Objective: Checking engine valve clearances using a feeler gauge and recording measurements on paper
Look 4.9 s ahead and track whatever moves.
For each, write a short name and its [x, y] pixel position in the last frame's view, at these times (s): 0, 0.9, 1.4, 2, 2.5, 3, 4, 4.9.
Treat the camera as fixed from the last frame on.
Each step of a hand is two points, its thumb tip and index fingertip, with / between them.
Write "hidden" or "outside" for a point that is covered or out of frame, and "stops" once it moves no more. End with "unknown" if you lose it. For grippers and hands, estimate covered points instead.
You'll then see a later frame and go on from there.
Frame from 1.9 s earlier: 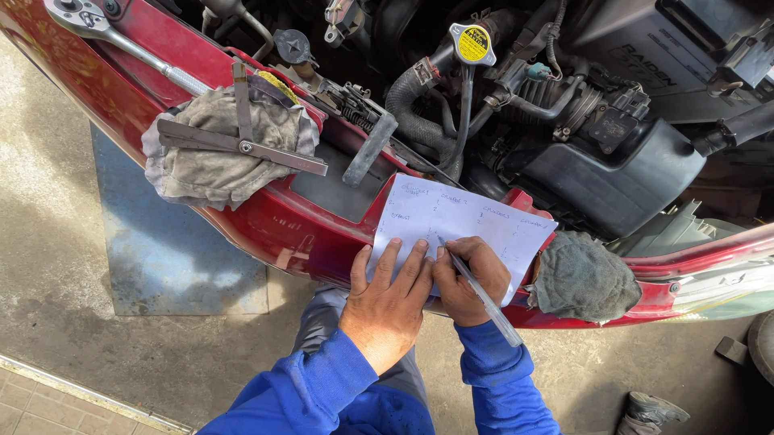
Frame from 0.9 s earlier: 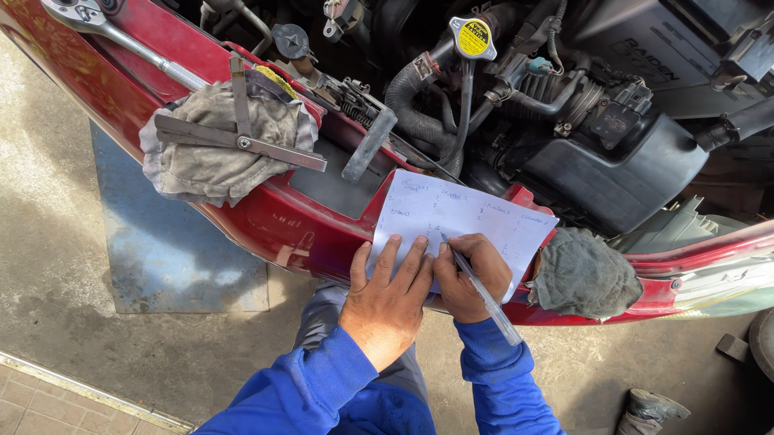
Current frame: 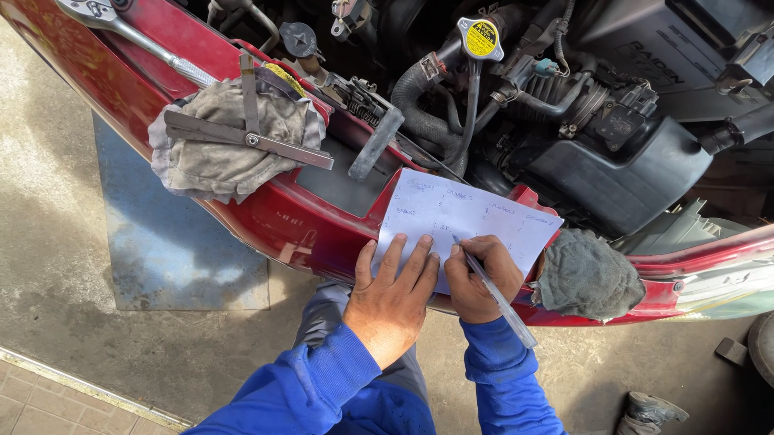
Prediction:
clear ballpoint pen: [495, 292] [491, 289] [504, 292] [542, 286] [465, 246] [506, 284] [476, 269] [476, 269]
metal feeler gauge set: [252, 139] [252, 139] [252, 139] [252, 139] [252, 139] [252, 139] [239, 132] [146, 307]
white paper with handwritten notes: [467, 227] [467, 227] [467, 227] [485, 235] [472, 219] [503, 242] [504, 236] [504, 236]
left hand: [420, 289]/[434, 257] [420, 288]/[434, 256] [416, 285]/[433, 257] [445, 295]/[465, 252] [321, 373]/[308, 333] [190, 216]/[188, 208] [192, 105]/[205, 117] [99, 241]/[115, 250]
right hand: [459, 248]/[465, 250] [459, 246]/[465, 247] [466, 245]/[472, 248] [549, 313]/[544, 309] [510, 258]/[504, 254] [425, 255]/[435, 259] [277, 174]/[290, 149] [204, 322]/[229, 285]

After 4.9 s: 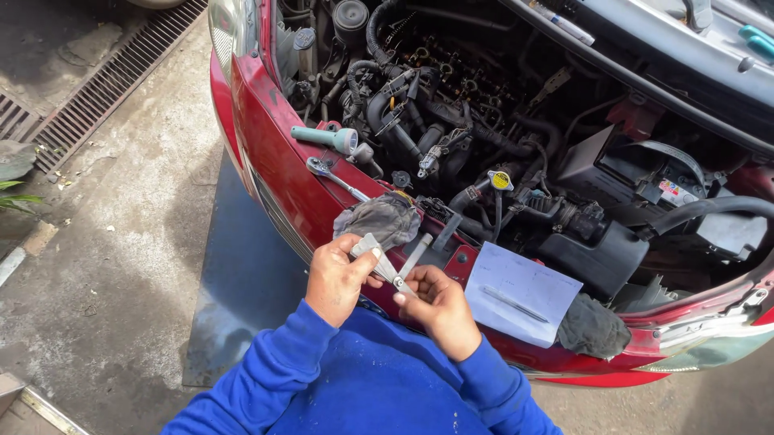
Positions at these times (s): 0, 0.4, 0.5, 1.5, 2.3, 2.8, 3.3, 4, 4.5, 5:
metal feeler gauge set: [394, 277] [426, 221] [437, 203] [455, 67] [439, 52] [452, 56] [451, 59] [444, 57] [440, 53] [448, 58]
left hand: [377, 252]/[378, 257] [344, 190]/[346, 196] [310, 144]/[311, 156] [296, 77]/[289, 62] [296, 78]/[288, 62] [292, 73]/[289, 61] stops
right hand: [396, 298]/[403, 284] [423, 232]/[428, 211] [434, 210]/[440, 194] [455, 73]/[461, 70] [447, 58]/[453, 63] [457, 64]/[466, 69] [457, 68]/[467, 69] [450, 67]/[459, 68] [446, 63]/[455, 66] [453, 67]/[462, 69]

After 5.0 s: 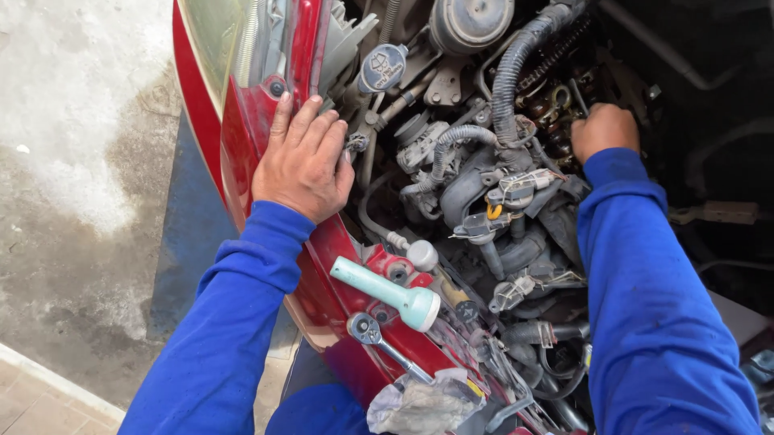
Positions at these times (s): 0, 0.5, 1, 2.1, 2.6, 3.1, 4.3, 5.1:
metal feeler gauge set: [582, 105] [645, 147] [547, 357] [583, 153] [578, 144] [578, 138] outside outside
left hand: [343, 150]/[345, 125] [344, 152]/[347, 128] [344, 150]/[343, 125] [338, 147]/[337, 123] [337, 147]/[337, 125] [339, 148]/[339, 126] outside outside
right hand: [583, 123]/[592, 126] [623, 156]/[635, 159] [544, 367]/[568, 343] [586, 165]/[595, 145] [587, 157]/[598, 149] [587, 148]/[593, 153] outside outside

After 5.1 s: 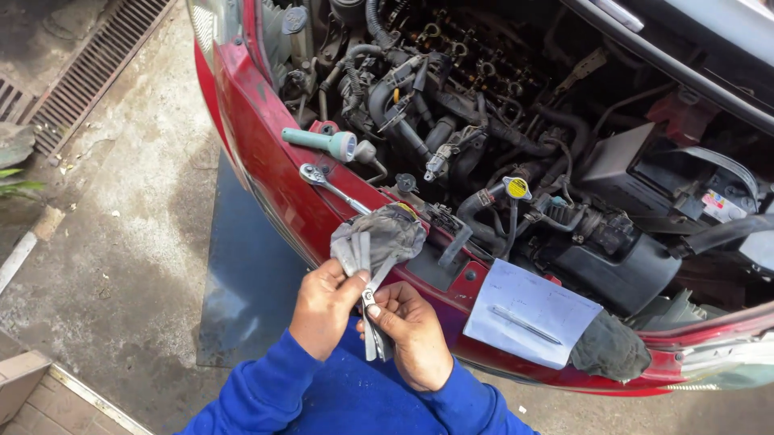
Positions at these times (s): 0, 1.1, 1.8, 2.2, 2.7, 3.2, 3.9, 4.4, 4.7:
metal feeler gauge set: [368, 296] [333, 292] [334, 288] [346, 282] [400, 317] outside outside outside outside
left hand: [366, 274]/[371, 274] [345, 274]/[345, 286] [343, 280]/[346, 276] [358, 280]/[353, 277] [401, 314]/[404, 311] outside outside outside outside
right hand: [371, 308]/[377, 301] [351, 299]/[357, 276] [358, 295]/[367, 287] [373, 274]/[378, 277] [424, 308]/[431, 319] outside outside outside outside

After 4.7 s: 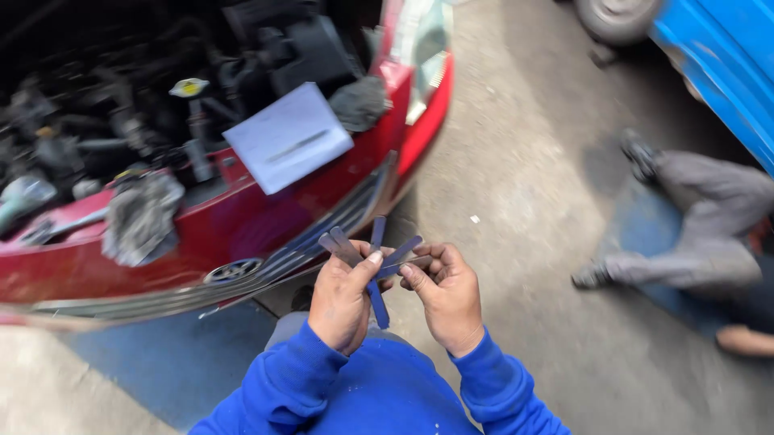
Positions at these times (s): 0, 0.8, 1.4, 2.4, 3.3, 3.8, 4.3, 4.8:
metal feeler gauge set: [374, 266] [112, 195] outside [115, 69] [121, 62] [67, 115] [78, 189] [108, 160]
left hand: [379, 253]/[374, 252] [72, 178]/[91, 167] outside outside outside outside [31, 145]/[34, 156] [63, 203]/[68, 157]
right hand: [402, 267]/[412, 254] [151, 212]/[142, 181] [12, 143]/outside [124, 64]/[114, 57] [119, 62]/[129, 59] [91, 117]/[36, 80] [114, 184]/[67, 163] [140, 175]/[122, 138]

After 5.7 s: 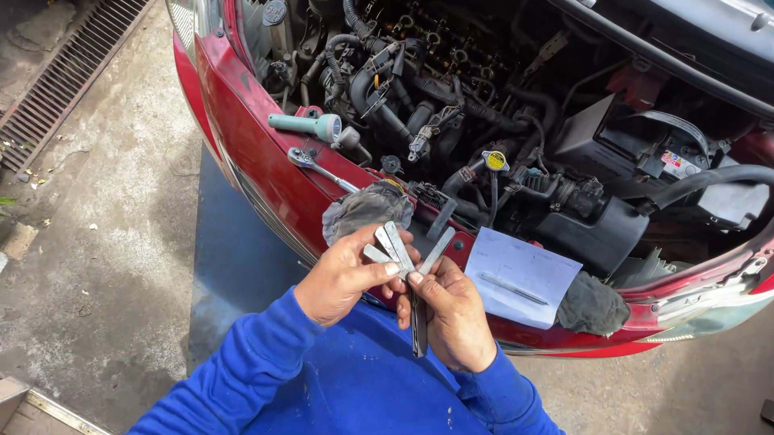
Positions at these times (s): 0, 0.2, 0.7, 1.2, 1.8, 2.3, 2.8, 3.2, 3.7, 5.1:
metal feeler gauge set: [411, 278] [408, 277] [386, 282] [380, 267] [385, 235] [385, 136] [457, 35] hidden hidden [388, 256]
left hand: [398, 268]/[409, 239] [391, 257]/[406, 240] [381, 237]/[373, 256] [372, 227]/[371, 246] [378, 203]/[378, 227] [374, 109]/[375, 129] [262, 23]/[251, 11] [268, 46]/[258, 29] [270, 48]/[262, 33] [349, 229]/[363, 236]
right hand: [412, 274]/[420, 277] [411, 273]/[399, 260] [420, 262]/[378, 277] [381, 257]/[375, 254] [392, 218]/[392, 218] [393, 152]/[389, 125] [463, 50]/[466, 38] [466, 56]/[467, 59] [464, 60]/[463, 66] [396, 249]/[385, 260]

